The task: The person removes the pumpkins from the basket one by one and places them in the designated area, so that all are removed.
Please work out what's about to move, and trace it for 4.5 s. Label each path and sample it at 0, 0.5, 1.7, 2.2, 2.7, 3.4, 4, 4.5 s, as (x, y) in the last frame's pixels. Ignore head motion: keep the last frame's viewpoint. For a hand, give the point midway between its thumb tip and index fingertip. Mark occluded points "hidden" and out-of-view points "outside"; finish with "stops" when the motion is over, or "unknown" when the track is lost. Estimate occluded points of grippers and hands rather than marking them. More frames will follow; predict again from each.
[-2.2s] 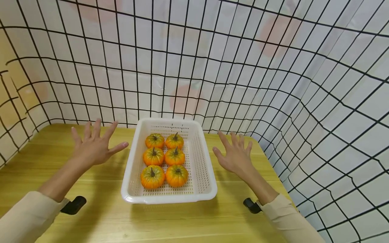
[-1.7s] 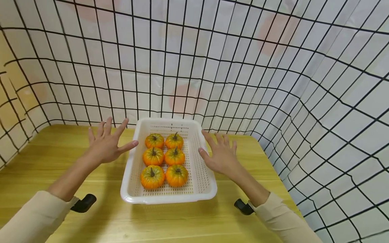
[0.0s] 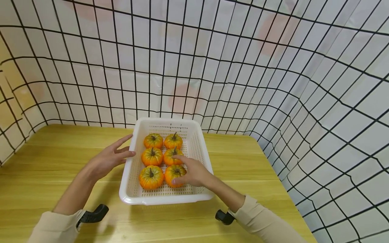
small orange pumpkin: (175, 176) (175, 176) (175, 176) (174, 176) (175, 176) (177, 171) (183, 161) (189, 152)

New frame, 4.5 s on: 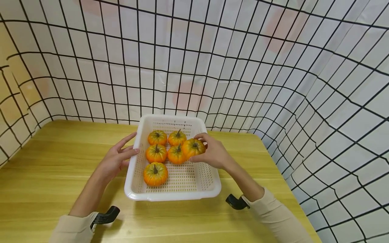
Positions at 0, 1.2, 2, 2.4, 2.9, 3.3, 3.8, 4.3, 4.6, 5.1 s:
small orange pumpkin: (193, 150) (219, 134) (225, 142) (223, 146) stops
right hand: (194, 149) (221, 131) (227, 139) (225, 143) (225, 144) (225, 144) (225, 143) (225, 143) (226, 142) (226, 135)

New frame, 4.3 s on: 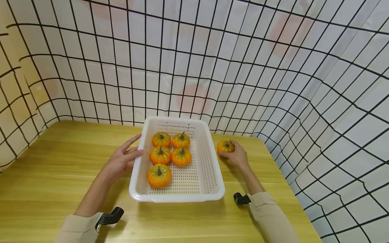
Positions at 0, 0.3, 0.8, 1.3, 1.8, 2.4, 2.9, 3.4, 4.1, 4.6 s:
right hand: (228, 146) (229, 145) (229, 137) (220, 130) (197, 129) (170, 141) (161, 157) (159, 168) (159, 174) (159, 175)

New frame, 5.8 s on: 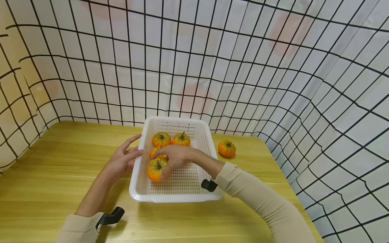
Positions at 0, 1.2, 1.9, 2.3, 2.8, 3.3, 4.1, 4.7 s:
small orange pumpkin: (159, 169) (170, 152) (187, 141) (200, 135) (214, 135) (226, 135) (241, 139) (247, 143)
right hand: (159, 168) (170, 150) (189, 140) (202, 134) (215, 133) (229, 133) (244, 136) (250, 140)

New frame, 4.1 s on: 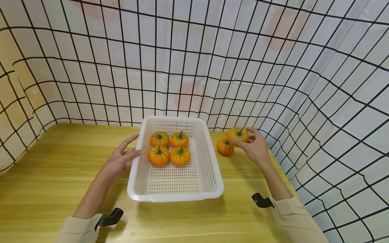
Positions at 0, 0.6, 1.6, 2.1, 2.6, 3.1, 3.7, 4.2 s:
small orange pumpkin: (239, 137) (245, 140) (244, 149) stops
right hand: (242, 133) (248, 137) (248, 145) (248, 146) (248, 146) (248, 146) (250, 145) (249, 136)

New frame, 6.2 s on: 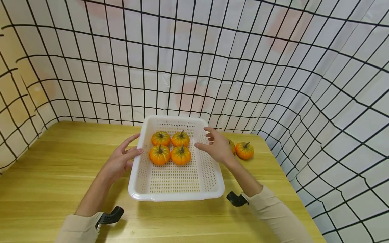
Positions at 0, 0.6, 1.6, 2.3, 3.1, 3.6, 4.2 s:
right hand: (203, 136) (191, 142) (185, 151) stops

